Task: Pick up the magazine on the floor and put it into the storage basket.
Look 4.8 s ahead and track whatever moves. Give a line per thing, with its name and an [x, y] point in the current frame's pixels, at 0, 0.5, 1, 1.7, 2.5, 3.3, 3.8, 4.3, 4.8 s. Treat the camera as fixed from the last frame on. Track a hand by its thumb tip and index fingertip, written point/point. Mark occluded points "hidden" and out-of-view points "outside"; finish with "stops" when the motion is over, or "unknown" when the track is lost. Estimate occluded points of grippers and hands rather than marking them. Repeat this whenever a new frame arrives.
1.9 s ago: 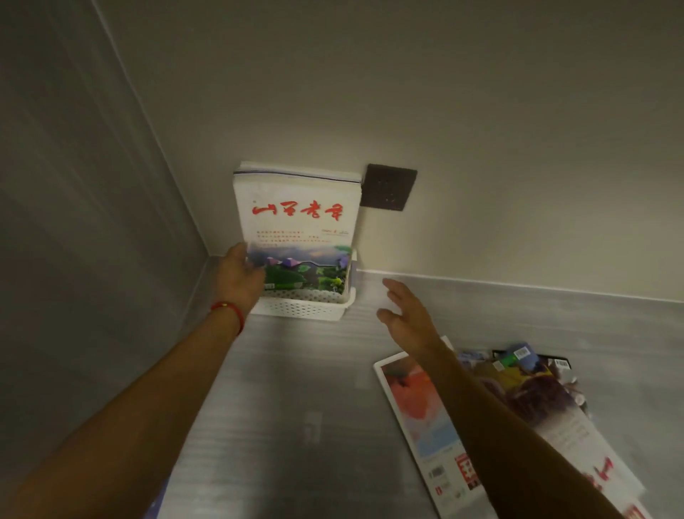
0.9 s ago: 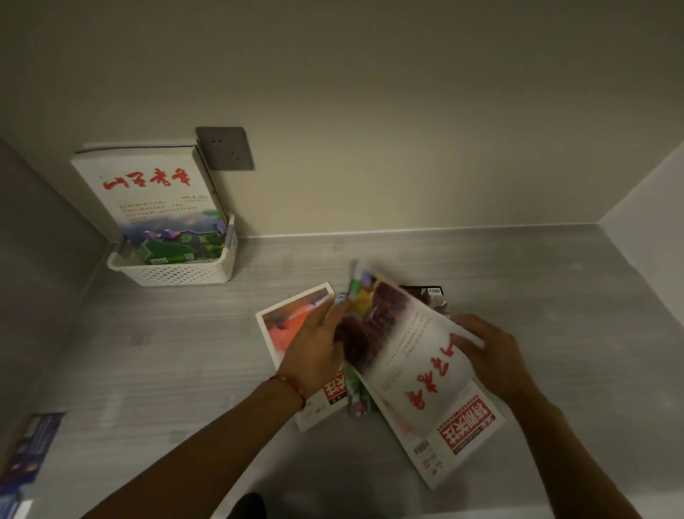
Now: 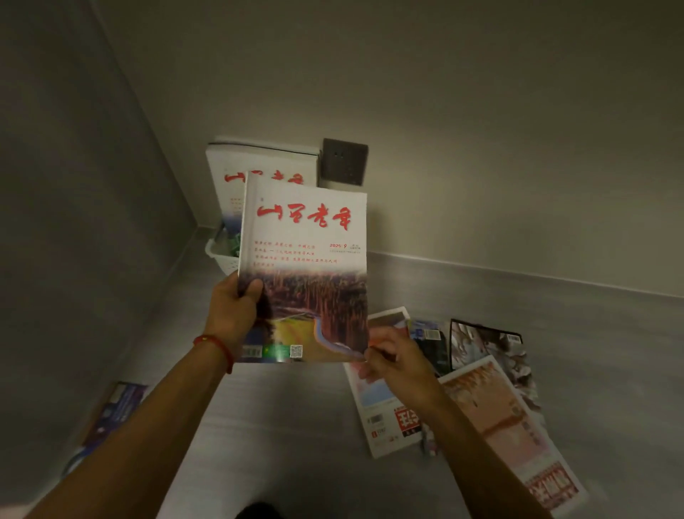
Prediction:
white magazine with autumn forest cover: [305, 270] [227, 261] [235, 196] [259, 209] [266, 170] stops
magazine with pink-orange landscape cover: [508, 433] [508, 433] [508, 433] [508, 433] [508, 433] [520, 450] [428, 395] [294, 301] [250, 193]
left hand: [260, 282]/[263, 275] [201, 277]/[209, 270] [197, 221]/[198, 207] [225, 205]/[229, 206] [306, 297]/[313, 274] [404, 438]/[417, 398] [403, 367]/[413, 337] [262, 296]/[268, 287] [208, 196]/[215, 198]
right hand: [370, 351]/[365, 340] [307, 308]/[301, 287] [290, 227]/[300, 204] [313, 215]/[313, 216] [469, 406]/[485, 394] [547, 442]/[556, 441] [469, 343]/[470, 321] [351, 300]/[349, 304] [301, 196]/[300, 204]

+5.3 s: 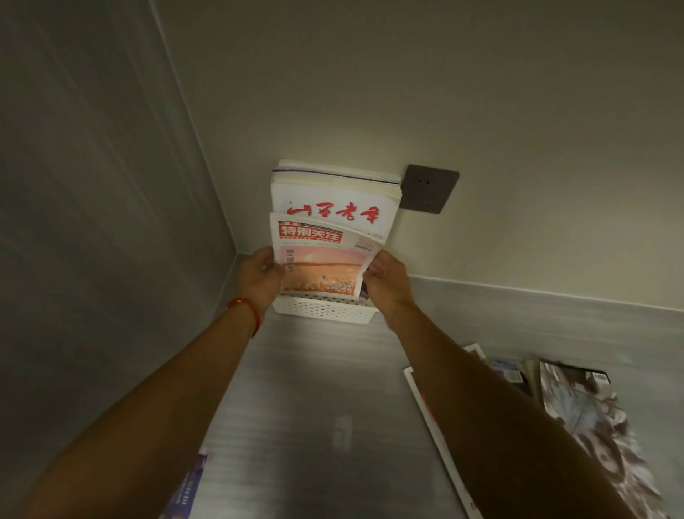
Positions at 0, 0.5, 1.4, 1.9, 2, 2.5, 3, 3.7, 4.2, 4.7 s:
black-bordered magazine with girl and hands cover: [598, 439] [598, 439] outside outside outside [420, 318] [323, 259] [335, 267] stops
magazine with woman and pink title: [510, 375] [510, 375] [510, 375] [510, 375] [510, 375] [510, 375] [510, 375] [510, 375] [510, 375] [529, 434]
left hand: [285, 267]/[291, 251] [364, 365]/[379, 332] [523, 488]/[526, 444] [630, 417]/[634, 395] [573, 400]/[590, 394] [365, 308]/[352, 303] [276, 253]/[280, 250] [294, 293]/[292, 265] [468, 469]/[478, 430] [477, 488]/[483, 438]
right hand: [364, 269]/[358, 258] [499, 390]/[489, 375] outside outside outside [462, 335]/[466, 335] [372, 254]/[368, 267] [399, 313]/[393, 295] [571, 453]/[598, 446] [601, 481]/[609, 463]

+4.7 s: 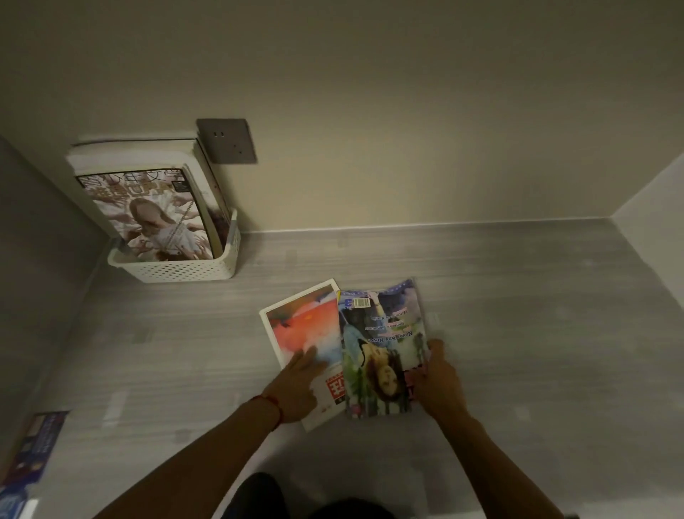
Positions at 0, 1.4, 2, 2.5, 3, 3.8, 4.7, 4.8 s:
magazine with woman and pink title: [383, 349] [81, 198] [134, 221] [120, 210] [130, 229] stops
magazine with red and blue cover: [310, 348] [310, 348] [310, 348] [310, 348] [310, 348] [327, 323] [149, 210] [141, 202]
left hand: [311, 395]/[324, 356] [52, 212]/[57, 220] [114, 230]/[117, 224] [120, 245]/[113, 222] [272, 357]/[282, 329] [314, 322]/[315, 273] [70, 206]/[76, 206] [62, 199]/[71, 200]
right hand: [413, 369]/[421, 353] [176, 207]/[182, 213] [202, 224]/[207, 232] [207, 243]/[204, 225] [342, 357]/[367, 346] [344, 306]/[343, 304] [176, 214]/[189, 213] [167, 200]/[179, 200]

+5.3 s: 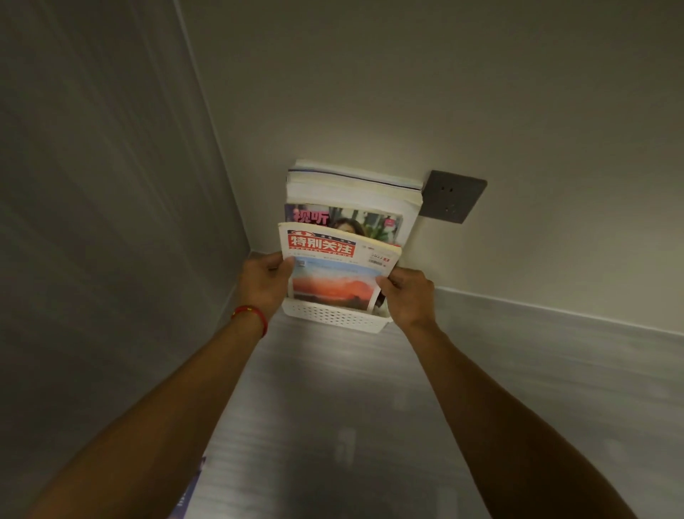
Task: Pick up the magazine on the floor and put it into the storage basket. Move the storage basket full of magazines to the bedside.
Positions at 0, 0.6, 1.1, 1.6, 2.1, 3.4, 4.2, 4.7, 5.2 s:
magazine with red and blue cover: [337, 270] [339, 263] [343, 262] [341, 303] [324, 358] [166, 473] [162, 463] [148, 483] [140, 499]
white perforated storage basket: [335, 316] [336, 314] [338, 316] [347, 370] [358, 439] outside outside outside outside
stack of large white magazines with lotus cover: [356, 179] [356, 182] [357, 181] [346, 219] [312, 283] outside [1, 486] outside outside
left hand: [293, 261]/[300, 256] [312, 276]/[307, 245] [318, 278]/[316, 245] [321, 332]/[297, 292] [323, 421]/[276, 380] outside outside outside outside
right hand: [380, 275]/[381, 277] [358, 274]/[386, 257] [360, 272]/[386, 253] [362, 315]/[385, 290] [359, 381]/[371, 336] [187, 483]/[164, 423] [198, 408]/[187, 406] [150, 478]/[126, 418] [154, 488]/[126, 425]

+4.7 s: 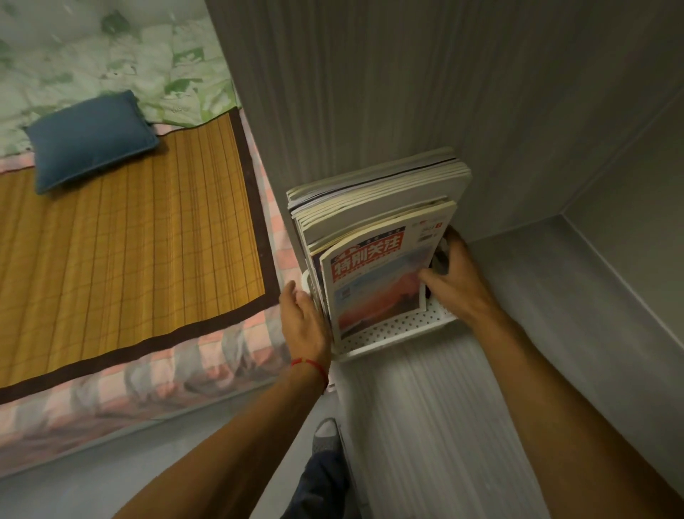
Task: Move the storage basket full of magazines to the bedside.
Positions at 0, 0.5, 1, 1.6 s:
left hand: [302, 291]/[297, 277] [349, 293]/[322, 259] [354, 269]/[308, 223] [353, 274]/[317, 234]
right hand: [411, 263]/[428, 221] [414, 268]/[432, 222] [401, 199]/[459, 131] [341, 231]/[346, 171]

